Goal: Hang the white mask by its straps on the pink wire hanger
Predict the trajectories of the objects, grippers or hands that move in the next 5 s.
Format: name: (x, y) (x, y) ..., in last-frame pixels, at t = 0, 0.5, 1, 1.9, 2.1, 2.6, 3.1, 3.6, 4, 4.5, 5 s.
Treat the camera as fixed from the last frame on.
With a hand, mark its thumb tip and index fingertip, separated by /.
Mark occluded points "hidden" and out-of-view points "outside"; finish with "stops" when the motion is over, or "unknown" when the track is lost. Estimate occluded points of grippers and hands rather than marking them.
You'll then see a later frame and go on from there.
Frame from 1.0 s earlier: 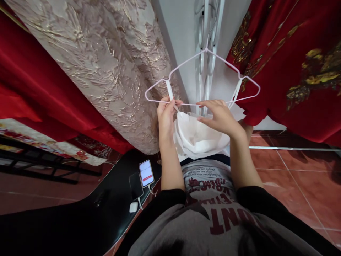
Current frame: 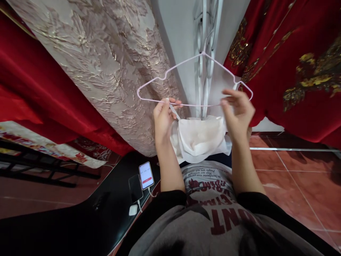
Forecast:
pink wire hanger: (198, 80) (199, 80) (200, 81) (206, 80) (207, 80) (205, 81) (202, 79) (202, 81) (205, 80) (205, 80) (198, 81)
white mask with straps: (201, 136) (197, 136) (205, 131) (193, 134) (197, 135) (201, 136) (215, 132) (201, 134) (200, 134) (201, 135) (196, 136)
left hand: (169, 95)/(172, 103) (166, 94)/(170, 103) (167, 95)/(169, 105) (152, 98)/(146, 91) (170, 92)/(168, 86) (160, 93)/(164, 99) (167, 92)/(167, 96) (170, 95)/(169, 98) (152, 102)/(158, 103) (164, 80)/(168, 85) (158, 97)/(163, 99)
right hand: (222, 102)/(222, 94) (224, 100)/(221, 97) (270, 76)/(264, 71) (225, 102)/(219, 105) (222, 105)/(218, 107) (218, 108)/(214, 108) (269, 83)/(270, 81) (227, 85)/(232, 82) (198, 115)/(195, 108) (201, 114)/(198, 109) (197, 116)/(194, 108)

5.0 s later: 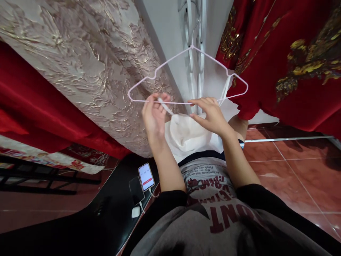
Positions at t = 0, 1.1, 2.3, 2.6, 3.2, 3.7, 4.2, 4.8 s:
pink wire hanger: (190, 76) (194, 75) (201, 75) (201, 75) (197, 76) (196, 76) (199, 76) (194, 76)
white mask with straps: (192, 134) (208, 136) (192, 132) (196, 134) (209, 130) (196, 133) (195, 135) (200, 133)
left hand: (149, 96)/(155, 98) (160, 92)/(163, 98) (160, 87)/(147, 67) (151, 83)/(153, 85) (161, 96)/(160, 98) (165, 98)/(161, 100) (155, 99)/(158, 104) (159, 96)/(164, 100)
right hand: (192, 113)/(188, 105) (256, 89)/(253, 86) (207, 104)/(206, 96) (205, 105)/(205, 98) (251, 83)/(257, 75) (213, 94)/(211, 91) (198, 109)/(195, 104) (210, 105)/(209, 97)

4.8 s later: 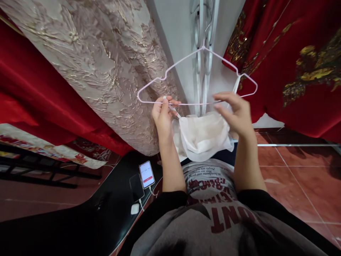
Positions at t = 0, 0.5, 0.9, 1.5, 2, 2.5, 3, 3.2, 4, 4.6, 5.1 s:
pink wire hanger: (200, 77) (201, 76) (207, 73) (204, 76) (204, 77) (201, 76) (201, 77) (199, 78) (201, 76) (196, 77) (207, 75)
white mask with straps: (204, 134) (200, 133) (212, 135) (192, 131) (199, 132) (211, 131) (200, 131) (199, 133) (190, 135) (198, 133) (211, 137)
left hand: (166, 95)/(169, 99) (164, 93)/(168, 98) (168, 95)/(172, 98) (150, 97)/(144, 92) (147, 86)/(155, 94) (161, 92)/(165, 100) (161, 93)/(166, 101) (164, 95)/(168, 101) (144, 91)/(145, 91) (165, 92)/(168, 100) (170, 94)/(174, 100)
right hand: (215, 106)/(214, 98) (234, 79)/(237, 71) (250, 91)/(251, 84) (217, 103)/(215, 91) (211, 107)/(210, 100) (259, 76)/(254, 83) (230, 82)/(231, 75) (200, 109)/(197, 106) (199, 110)/(197, 107) (226, 87)/(225, 84) (246, 88)/(241, 91)

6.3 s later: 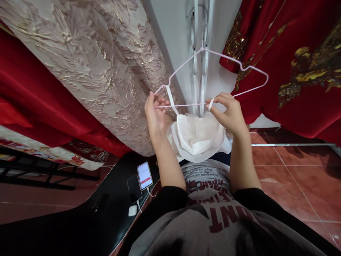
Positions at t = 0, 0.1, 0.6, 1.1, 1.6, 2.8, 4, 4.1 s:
pink wire hanger: (206, 77) (203, 77) (205, 76) (204, 77) (203, 77) (196, 78) (201, 76) (204, 76)
white mask with straps: (198, 134) (199, 134) (215, 128) (202, 133) (197, 133) (195, 135) (190, 136) (187, 135)
left hand: (155, 85)/(161, 94) (158, 89)/(166, 96) (168, 92)/(171, 97) (167, 93)/(170, 98) (176, 104)/(178, 108) (156, 94)/(162, 101) (150, 103)/(153, 100) (138, 106)/(139, 101)
right hand: (206, 105)/(205, 107) (205, 105)/(203, 106) (259, 71)/(259, 72) (233, 74)/(240, 70) (199, 108)/(196, 106) (225, 107)/(223, 106) (205, 107)/(204, 94) (209, 104)/(209, 90)

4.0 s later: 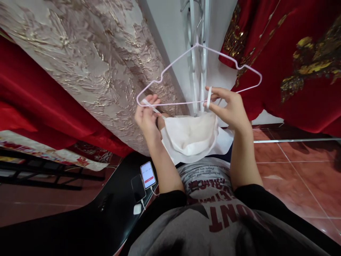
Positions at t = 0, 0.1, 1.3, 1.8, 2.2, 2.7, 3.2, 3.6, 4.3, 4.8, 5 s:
pink wire hanger: (199, 74) (202, 74) (199, 75) (198, 76) (195, 77) (196, 76) (196, 76) (192, 75) (190, 74) (192, 77) (193, 75)
white mask with straps: (191, 135) (187, 134) (206, 129) (200, 131) (197, 135) (197, 135) (190, 130) (197, 133) (194, 134) (191, 135) (194, 130)
left hand: (149, 103)/(152, 100) (137, 107)/(138, 102) (162, 93)/(162, 96) (159, 93)/(159, 98) (160, 94)/(163, 98) (151, 93)/(158, 100) (139, 94)/(131, 88) (151, 93)/(156, 101) (148, 92)/(155, 101) (145, 93)/(154, 103) (147, 93)/(156, 103)
right hand: (204, 105)/(203, 92) (208, 103)/(208, 88) (254, 85)/(264, 77) (226, 80)/(236, 73) (209, 103)/(207, 98) (202, 108)/(200, 104) (202, 107)/(198, 104) (228, 94)/(224, 94) (221, 106)/(221, 105) (217, 95)/(215, 90) (235, 75)/(243, 61)

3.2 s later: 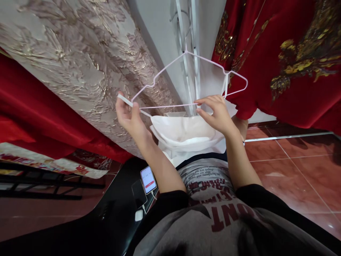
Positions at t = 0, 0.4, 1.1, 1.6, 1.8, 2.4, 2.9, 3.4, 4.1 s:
white mask with straps: (186, 132) (193, 135) (190, 136) (187, 137) (190, 131) (190, 139) (184, 134) (192, 136) (198, 131)
left hand: (133, 100)/(126, 94) (145, 98)/(151, 105) (142, 97)/(151, 105) (139, 98)/(149, 107) (142, 98)/(151, 108) (149, 102)/(155, 108) (139, 102)/(140, 96) (153, 81)/(154, 88) (154, 100)/(158, 103)
right hand: (196, 109)/(193, 106) (221, 94)/(217, 94) (215, 107)/(215, 106) (209, 97)/(207, 92) (225, 77)/(232, 63) (199, 103)/(198, 104) (202, 104)/(203, 105) (203, 104)/(203, 104) (245, 84)/(244, 77)

